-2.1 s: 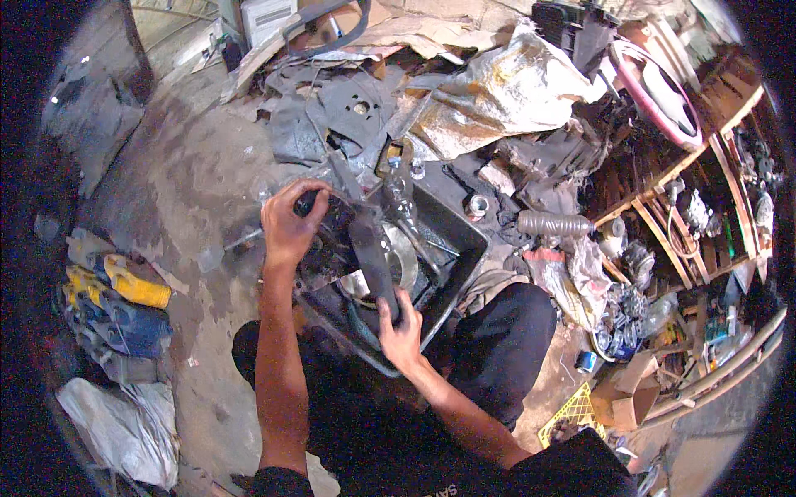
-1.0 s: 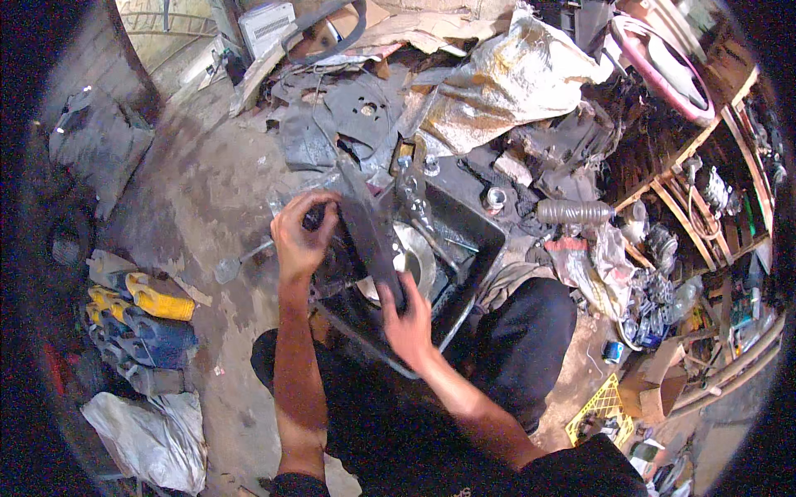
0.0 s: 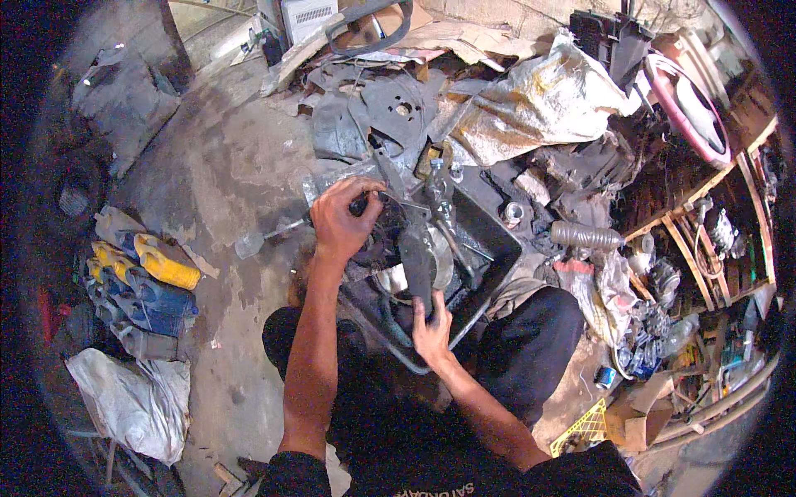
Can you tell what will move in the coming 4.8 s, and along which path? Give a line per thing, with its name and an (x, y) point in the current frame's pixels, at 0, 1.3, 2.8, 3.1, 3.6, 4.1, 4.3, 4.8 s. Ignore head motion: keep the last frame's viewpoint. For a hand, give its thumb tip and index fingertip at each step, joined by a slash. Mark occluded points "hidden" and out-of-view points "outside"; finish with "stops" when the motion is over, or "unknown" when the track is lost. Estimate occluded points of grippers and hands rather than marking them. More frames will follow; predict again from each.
long flat dark wire brush: (417, 267) (400, 200) (402, 196) (424, 237) (402, 205) (413, 251) (410, 218) (399, 204)
right hand: (417, 290)/(426, 273) (404, 255)/(414, 240) (404, 248)/(419, 237) (420, 275)/(430, 265) (407, 257)/(422, 244) (410, 282)/(420, 269) (411, 266)/(425, 254) (403, 254)/(419, 243)

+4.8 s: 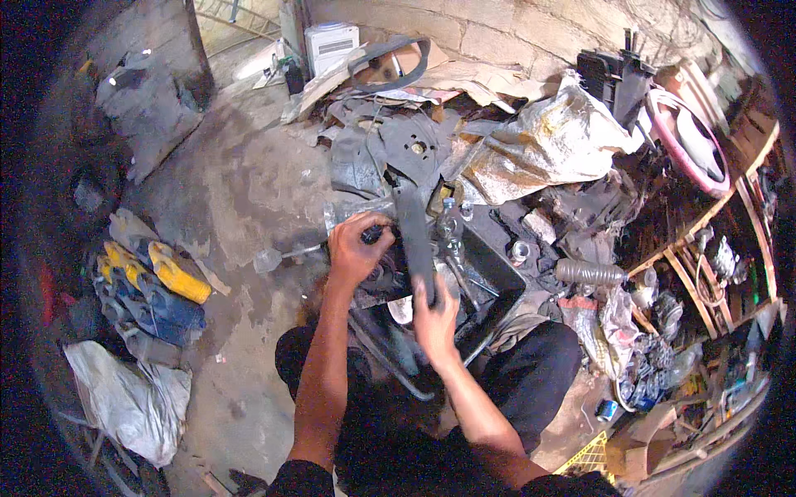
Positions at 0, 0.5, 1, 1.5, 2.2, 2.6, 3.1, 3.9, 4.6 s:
long flat dark wire brush: (415, 240) (423, 290) (421, 265) (414, 253) (414, 233) (416, 242) (429, 290) (432, 291) (428, 282)
right hand: (417, 286)/(432, 277) (420, 316)/(428, 306) (420, 302)/(431, 293) (416, 289)/(426, 280) (413, 282)/(429, 273) (416, 290)/(431, 280) (423, 312)/(432, 304) (424, 314)/(437, 304) (419, 310)/(428, 301)

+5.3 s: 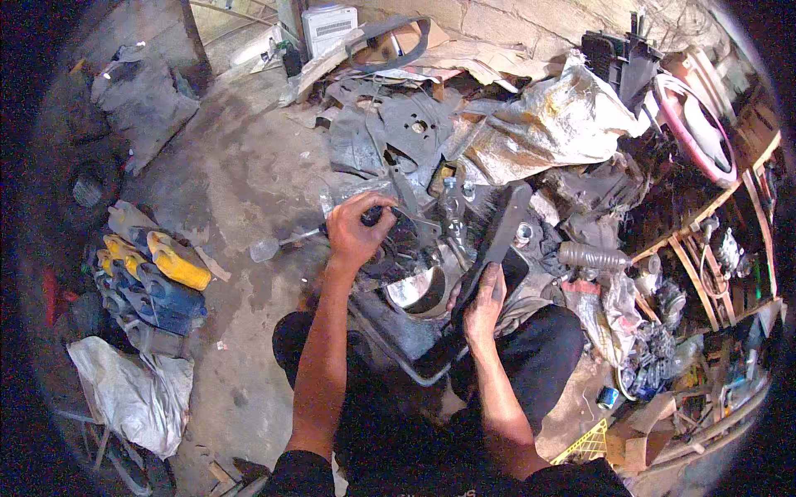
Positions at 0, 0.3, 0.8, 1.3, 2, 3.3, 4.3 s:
long flat dark wire brush: (495, 246) (464, 271) (427, 230) (431, 276) (427, 256) (429, 284) (420, 214)
right hand: (487, 267)/(472, 261) (449, 293)/(452, 284) (422, 272)/(435, 258) (421, 298)/(434, 281) (421, 283)/(435, 272) (419, 299)/(428, 286) (412, 256)/(428, 244)

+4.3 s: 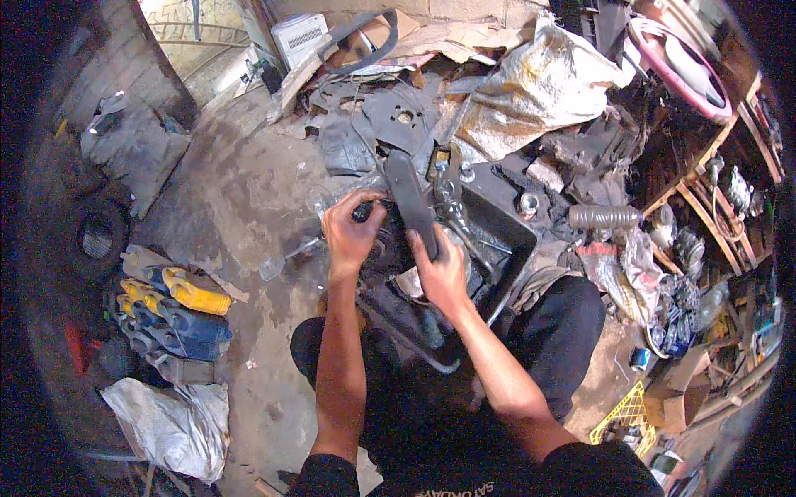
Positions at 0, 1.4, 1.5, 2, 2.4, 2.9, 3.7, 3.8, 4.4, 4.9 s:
long flat dark wire brush: (413, 203) (429, 250) (412, 199) (418, 235) (428, 248) (467, 244) (496, 221) (495, 216) (511, 246) (511, 246)
greasy metal gear assembly: (386, 239) (388, 234) (383, 238) (380, 241) (389, 240) (389, 236) (403, 230) (408, 232) (400, 229) (397, 226)
left hand: (378, 206)/(377, 198) (379, 205)/(381, 196) (378, 208)/(379, 199) (374, 206)/(376, 198) (376, 206)/(377, 198) (376, 203)/(375, 196) (387, 203)/(383, 192) (395, 211)/(389, 195) (403, 226)/(397, 200) (407, 226)/(401, 200)
right hand: (412, 246)/(427, 232) (420, 270)/(429, 255) (414, 246)/(427, 232) (418, 269)/(429, 254) (421, 276)/(430, 264) (458, 266)/(462, 262) (522, 250)/(535, 237) (521, 242)/(526, 235) (484, 266)/(485, 242) (489, 252)/(491, 246)

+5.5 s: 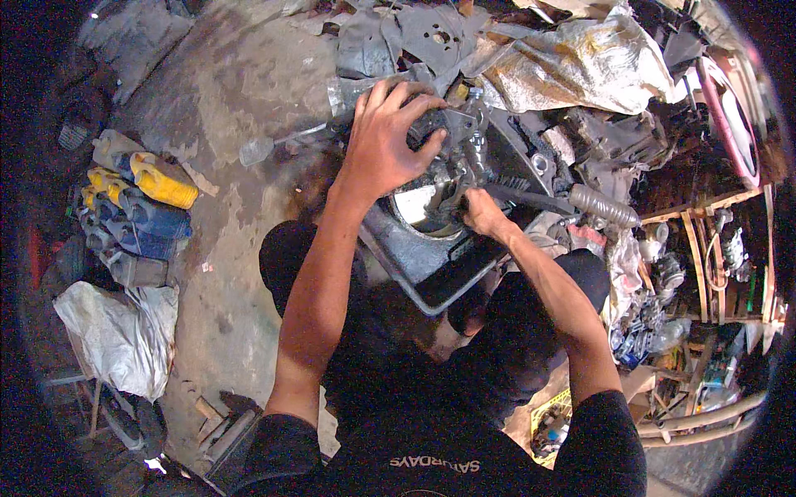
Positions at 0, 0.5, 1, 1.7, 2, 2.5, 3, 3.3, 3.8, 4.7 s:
dark brush with curved handle: (468, 186) (469, 185) (468, 192) (461, 198) (459, 200) (466, 195) (522, 165) (538, 162) (515, 154) (533, 160)
greasy metal gear assembly: (435, 134) (437, 137) (442, 136) (437, 137) (436, 137) (437, 137) (432, 138) (427, 135) stops
left hand: (439, 134)/(441, 104) (441, 133)/(442, 103) (438, 131)/(441, 106) (439, 132)/(440, 102) (439, 131)/(441, 102) (436, 132)/(438, 105) (435, 135)/(437, 106) (434, 134)/(437, 105) (434, 132)/(426, 92) (432, 128)/(427, 93)
right hand: (466, 214)/(460, 197) (446, 193)/(446, 180) (450, 200)/(455, 180) (447, 204)/(444, 190) (447, 210)/(447, 192) (452, 204)/(454, 186) (491, 165)/(487, 151) (515, 158)/(510, 143) (491, 147)/(497, 117) (490, 141)/(508, 114)

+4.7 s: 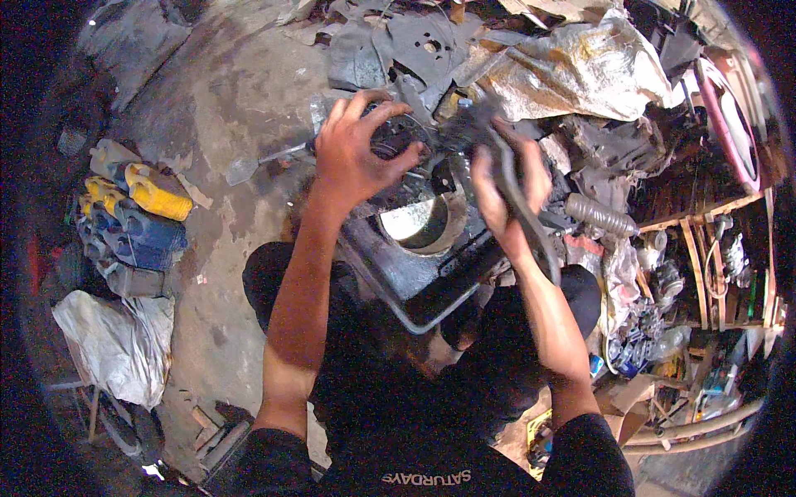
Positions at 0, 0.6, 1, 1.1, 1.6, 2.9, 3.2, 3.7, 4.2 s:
dark brush with curved handle: (507, 184) (468, 221) (473, 219) (500, 198) (498, 190) (458, 210) (457, 203) (491, 180) (474, 164)
left hand: (411, 145)/(405, 109) (411, 131)/(402, 110) (414, 128)/(405, 112) (413, 127)/(402, 112) (411, 127)/(401, 112) (417, 127)/(404, 111) (415, 126)/(402, 111) (403, 118)/(403, 111) (404, 116)/(403, 109)
right hand: (471, 158)/(490, 129) (450, 195)/(462, 175) (453, 195)/(466, 172) (471, 167)/(491, 146) (472, 180)/(477, 146) (445, 222)/(443, 154) (446, 220)/(442, 152) (471, 151)/(478, 124) (447, 141)/(454, 106)

